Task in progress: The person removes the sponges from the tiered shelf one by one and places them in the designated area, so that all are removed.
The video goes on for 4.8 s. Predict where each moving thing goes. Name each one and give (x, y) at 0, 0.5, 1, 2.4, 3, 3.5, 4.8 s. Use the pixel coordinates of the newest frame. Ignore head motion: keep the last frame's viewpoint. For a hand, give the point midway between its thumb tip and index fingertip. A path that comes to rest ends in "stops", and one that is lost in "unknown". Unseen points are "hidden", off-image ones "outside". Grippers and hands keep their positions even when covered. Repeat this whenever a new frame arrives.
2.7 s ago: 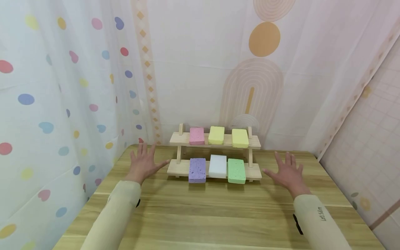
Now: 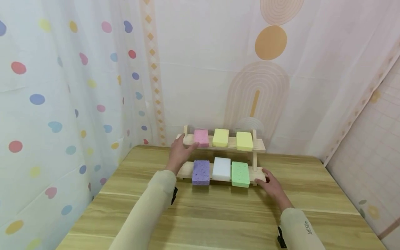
pink sponge: (201, 138) (201, 138) (201, 138) (201, 138) (200, 139) (195, 136) (168, 130)

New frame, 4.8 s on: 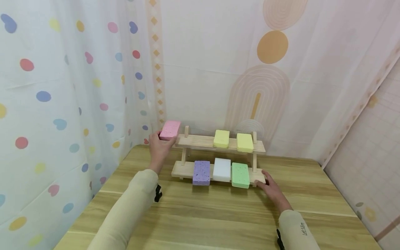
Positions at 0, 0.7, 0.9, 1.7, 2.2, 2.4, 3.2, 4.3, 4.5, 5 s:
pink sponge: (170, 130) (158, 140) (157, 143) (162, 154) (164, 158) (165, 159) (165, 162) stops
left hand: (161, 134) (149, 143) (149, 145) (154, 156) (155, 159) (156, 160) (154, 165) (160, 151) (163, 146) (176, 140)

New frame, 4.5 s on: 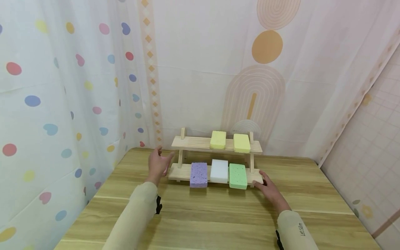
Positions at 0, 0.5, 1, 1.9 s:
left hand: (159, 149) (172, 142) (189, 140) (206, 140)

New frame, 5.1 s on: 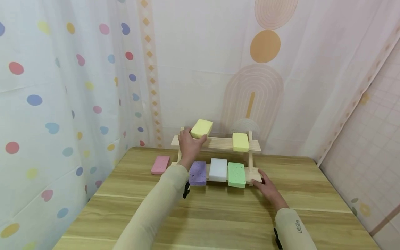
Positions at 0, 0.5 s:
yellow sponge: (201, 128) (191, 126)
left hand: (191, 133) (180, 131)

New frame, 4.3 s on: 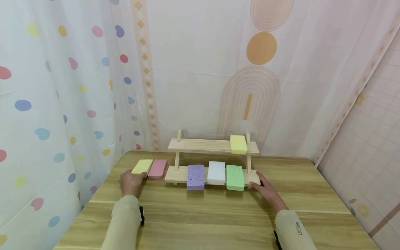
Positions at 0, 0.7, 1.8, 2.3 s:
left hand: (131, 172) (130, 160) (178, 137) (198, 136)

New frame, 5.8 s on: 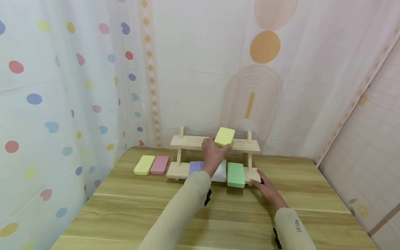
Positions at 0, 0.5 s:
yellow sponge: (224, 137) (211, 131)
left hand: (214, 141) (200, 136)

